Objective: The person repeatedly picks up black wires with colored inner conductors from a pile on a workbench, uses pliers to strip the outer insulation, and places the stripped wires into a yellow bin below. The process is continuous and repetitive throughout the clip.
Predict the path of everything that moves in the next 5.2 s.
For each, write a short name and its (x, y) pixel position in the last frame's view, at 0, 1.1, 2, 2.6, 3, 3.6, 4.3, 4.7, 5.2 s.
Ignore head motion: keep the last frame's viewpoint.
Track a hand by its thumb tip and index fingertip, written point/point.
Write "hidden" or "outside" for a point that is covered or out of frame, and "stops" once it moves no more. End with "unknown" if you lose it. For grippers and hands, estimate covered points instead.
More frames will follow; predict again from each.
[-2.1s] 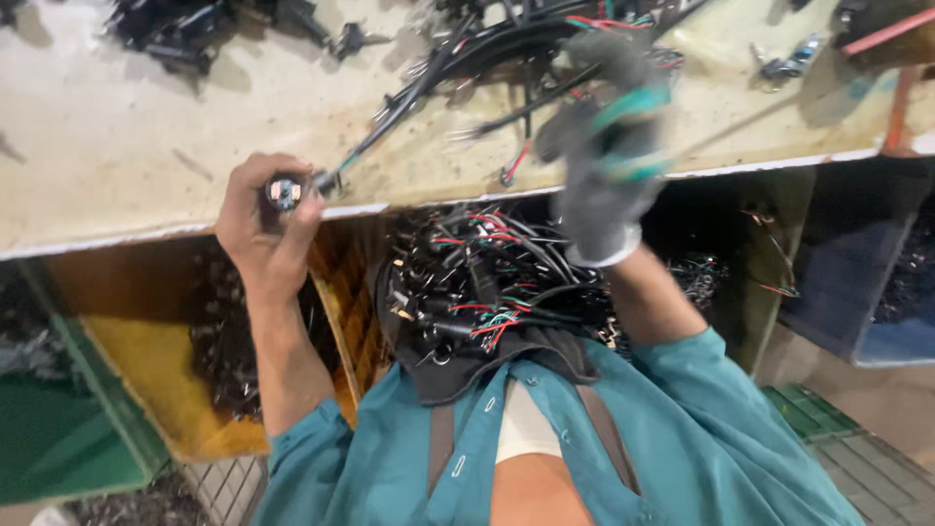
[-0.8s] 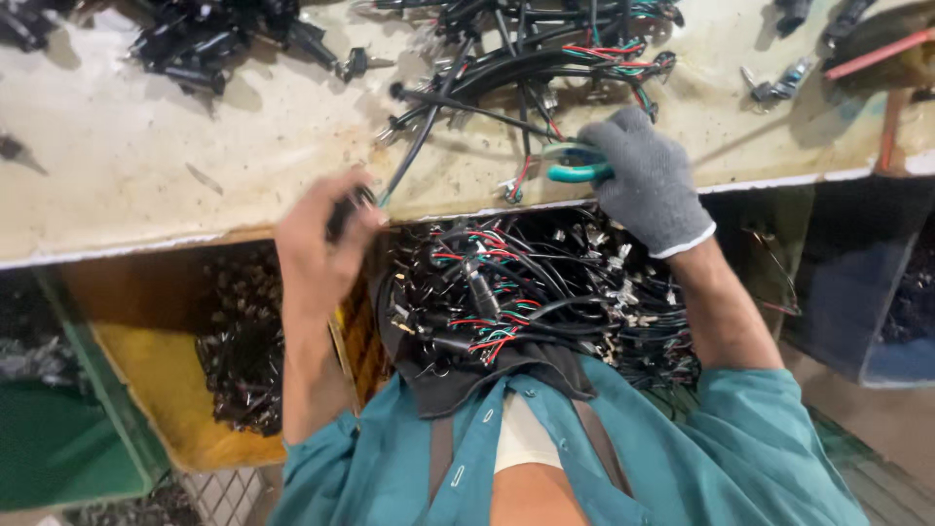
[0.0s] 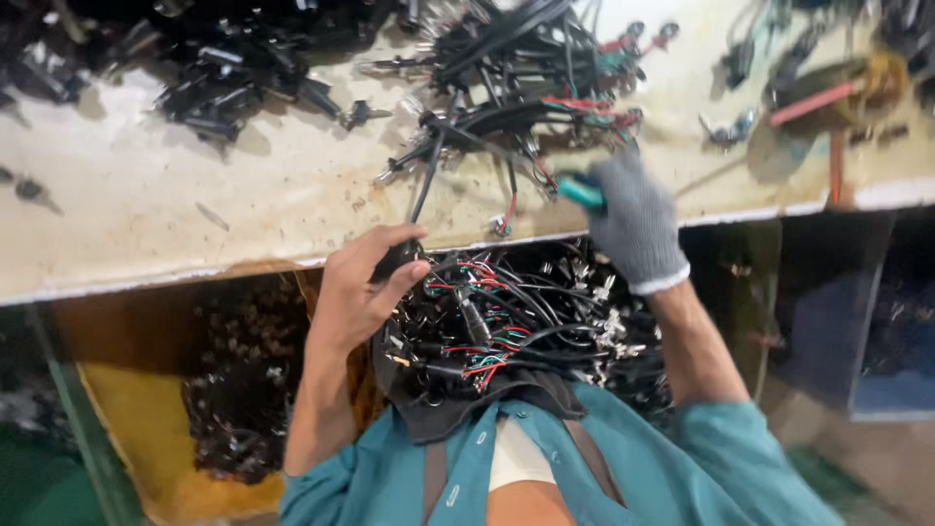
teal-handled pliers: (583, 190) (474, 295) (532, 198) (567, 139) (561, 173) (517, 220) (527, 237) (680, 244) (516, 215)
black ignition switch with cable: (397, 259) (436, 240) (778, 252) hidden hidden hidden hidden hidden hidden
black ignition switch barrel: hidden hidden hidden hidden hidden (390, 194) (459, 250) (469, 268) (425, 303)
black cable with colored wires: hidden hidden hidden hidden hidden (458, 185) (394, 178) (423, 203) (569, 332)
left hand: (425, 259)/(416, 227) (455, 238)/(467, 216) (885, 319)/outside (470, 424)/(494, 409) (353, 99)/(301, 61) (423, 198)/(406, 165) (484, 250)/(476, 210) (499, 282)/(493, 242) (445, 346)/(469, 306)
right hand: (581, 182)/(589, 159) (478, 264)/(467, 242) (860, 140)/(849, 141) (593, 139)/(597, 105) (555, 172)/(566, 148) (531, 219)/(525, 197) (483, 246)/(489, 227) (577, 222)/(572, 220) (502, 218)/(506, 184)

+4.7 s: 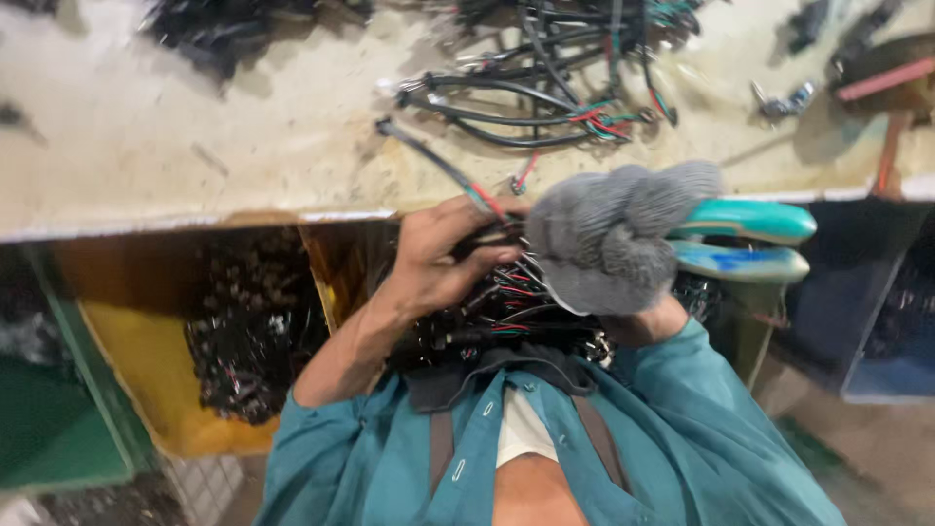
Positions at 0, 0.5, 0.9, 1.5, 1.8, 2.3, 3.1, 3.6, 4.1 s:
teal-handled pliers: (723, 241) (541, 187) (543, 182) (634, 184) (599, 196) (672, 125) (705, 149) (582, 23) (541, 197)
black ignition switch barrel: (485, 240) (434, 272) hidden hidden hidden hidden hidden hidden hidden
black cable with colored wires: (441, 165) (582, 315) hidden hidden hidden hidden hidden hidden hidden
black ignition switch barrel: hidden hidden hidden (485, 199) (493, 221) (486, 250) (494, 237) (459, 297) hidden
black cable with colored wires: hidden hidden hidden (557, 99) (508, 124) (504, 137) (511, 125) (557, 294) hidden
left hand: (514, 257)/(513, 215) (452, 317)/(480, 278) unknown
right hand: (612, 204)/(606, 202) (525, 188)/(534, 151) (555, 180)/(567, 172) (592, 158)/(597, 157) (539, 204)/(530, 197) (571, 176)/(578, 183) (586, 167)/(591, 168) (594, 37)/(586, 10) (550, 195)/(549, 166)

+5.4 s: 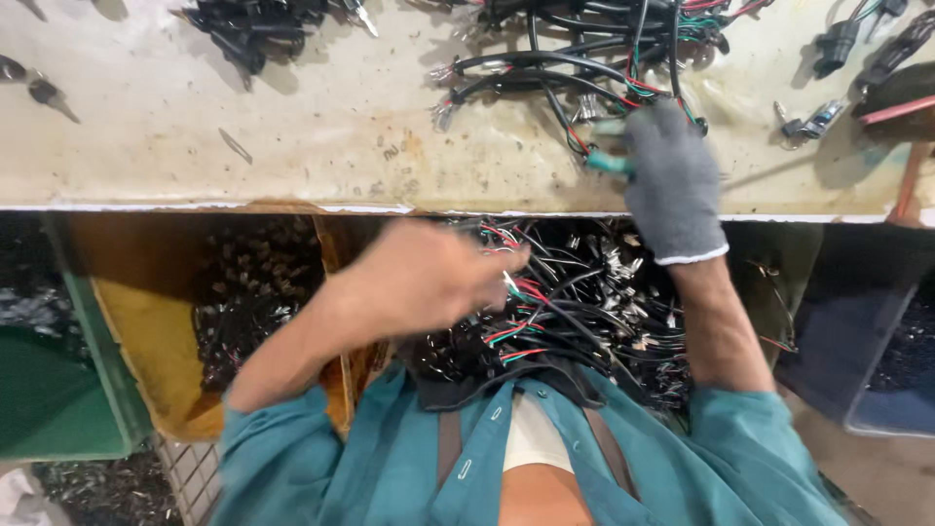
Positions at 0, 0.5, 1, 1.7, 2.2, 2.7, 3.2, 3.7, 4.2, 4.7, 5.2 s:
teal-handled pliers: (612, 148) (595, 164) (623, 140) (540, 295) (786, 281) (613, 126) (580, 171) (644, 131) (553, 252) (685, 160) (631, 9)
black ignition switch barrel: hidden outside (446, 140) (505, 212) (505, 228) (475, 244) hidden hidden hidden hidden hidden
black cable with colored wires: hidden hidden (548, 65) (485, 138) (482, 148) (589, 293) hidden hidden hidden hidden hidden
black ignition switch barrel: hidden hidden hidden hidden hidden hidden hidden (322, 32) (494, 208) (494, 199) (477, 252)
black cable with colored wires: hidden hidden hidden (554, 85) (554, 85) (554, 85) (555, 109) (566, 88) (522, 130) (514, 124) (589, 334)
left hand: (489, 252)/(516, 219) (380, 2)/outside (455, 142)/(470, 124) (527, 218)/(546, 202) (533, 234)/(544, 208) (486, 275)/(536, 218) outside (348, 63)/(347, 8) (515, 215)/(523, 190) (517, 208)/(525, 181) (507, 303)/(550, 258)
right hand: (631, 148)/(630, 114) (609, 169)/(604, 127) (640, 143)/(633, 120) (554, 261)/(537, 244) (604, 275)/(605, 264) (586, 141)/(602, 105) (581, 169)/(593, 146) (597, 149)/(611, 104) (529, 207)/(532, 201) (613, 164)/(617, 176) (583, 38)/(589, 15)

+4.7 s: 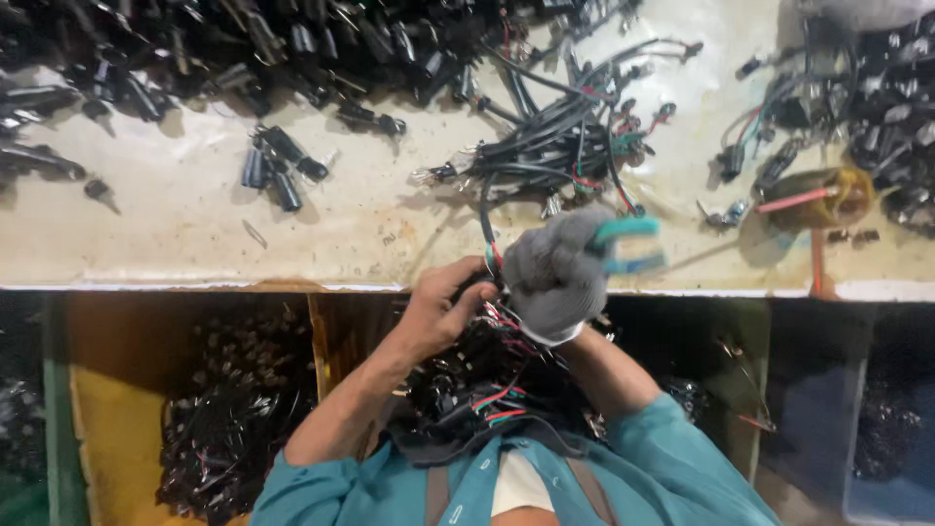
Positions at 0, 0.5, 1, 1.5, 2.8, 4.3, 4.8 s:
teal-handled pliers: (621, 245) (571, 142) (535, 256) (559, 259) (667, 222) (528, 248) (516, 238)
black ignition switch barrel: (473, 283) (460, 328) hidden hidden hidden hidden hidden
black cable with colored wires: (485, 216) (556, 382) hidden hidden hidden hidden hidden
black ignition switch barrel: hidden hidden hidden (474, 263) (496, 299) hidden hidden
black cable with colored wires: hidden hidden (485, 206) (499, 211) (478, 231) hidden hidden
left hand: (493, 290)/(499, 268) (488, 375)/(524, 331) (341, 117)/(352, 81) (494, 283)/(492, 243) (501, 297)/(509, 268) unknown
right hand: (567, 249)/(571, 259) (538, 161)/(540, 145) (539, 247)/(542, 223) (561, 257)/(566, 244) (589, 257)/(588, 259) (527, 255)/(545, 236) (536, 256)/(548, 244)

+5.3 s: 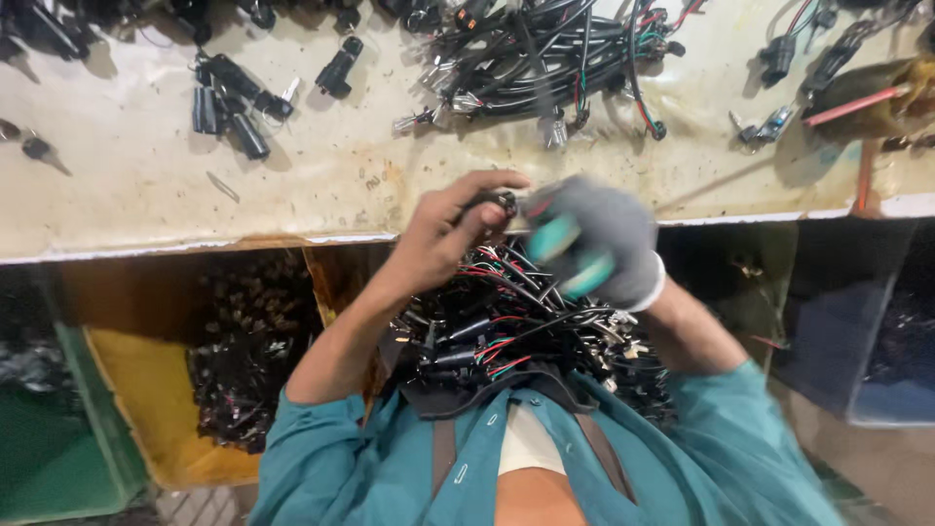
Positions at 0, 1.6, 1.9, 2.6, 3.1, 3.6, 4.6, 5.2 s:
teal-handled pliers: (570, 256) (653, 178) (591, 134) (606, 167) (635, 190) (577, 189) (538, 338) (580, 330)
black ignition switch barrel: hidden (459, 10) (452, 138) (466, 233) (462, 221) (442, 230) (494, 255) (502, 247)
black cable with colored wires: hidden hidden hidden hidden hidden (485, 111) (444, 191) (461, 197)
left hand: (496, 212)/(515, 189) (471, 36)/(455, 3) (431, 125)/(459, 103) (492, 243)/(491, 204) (487, 228)/(480, 200) (461, 235)/(467, 200) (516, 254)/(533, 249) (529, 246)/(546, 236)
right hand: (542, 228)/(545, 206) (636, 162)/(647, 135) (578, 131)/(576, 107) (591, 163)/(601, 154) (610, 204)/(610, 171) (585, 197)/(599, 176) (530, 299)/(531, 286) (552, 275)/(530, 255)

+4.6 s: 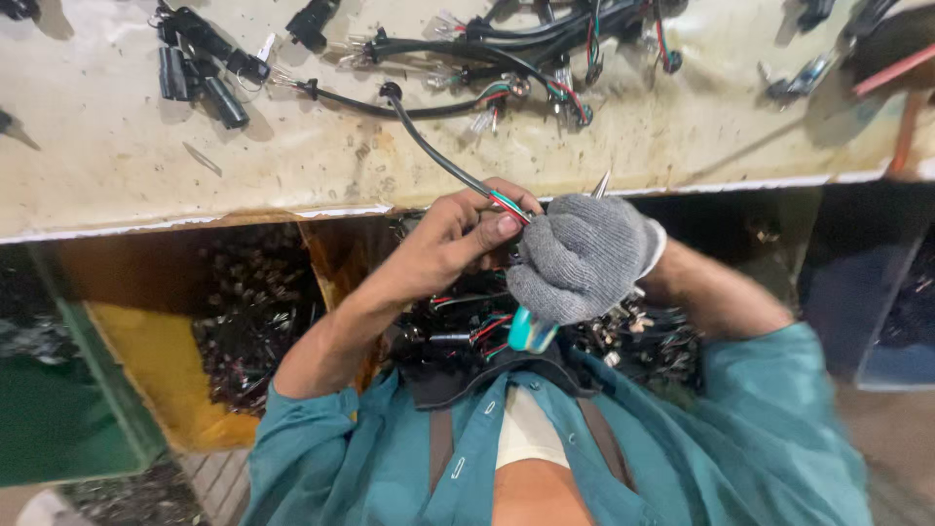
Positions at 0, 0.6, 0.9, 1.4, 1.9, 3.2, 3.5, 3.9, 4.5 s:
teal-handled pliers: (541, 314) (585, 305) (571, 246) (612, 173) (734, 177) (607, 77) (622, 153) (600, 150) (619, 23)
black ignition switch barrel: (494, 226) (503, 217) (501, 168) (496, 179) (492, 187) hidden hidden hidden hidden
black cable with colored wires: (438, 158) (457, 164) (452, 137) (453, 126) (449, 150) hidden hidden hidden hidden
black ignition switch barrel: hidden hidden hidden (143, 81) (143, 81) hidden (463, 163) (480, 189) hidden
black cable with colored wires: hidden hidden hidden hidden hidden (480, 24) (424, 70) (437, 89) hidden
left hand: (518, 225)/(536, 218) (532, 216)/(550, 205) (529, 178)/(538, 157) (522, 184)/(534, 152) (516, 206)/(537, 156) unknown
right hand: (532, 272)/(533, 260) (556, 247)/(532, 227) (532, 202)/(526, 186) (545, 165)/(553, 164) (613, 156)/(588, 154) (589, 88)/(588, 75) (552, 189)/(563, 181) (532, 175)/(538, 171) (569, 42)/(560, 16)

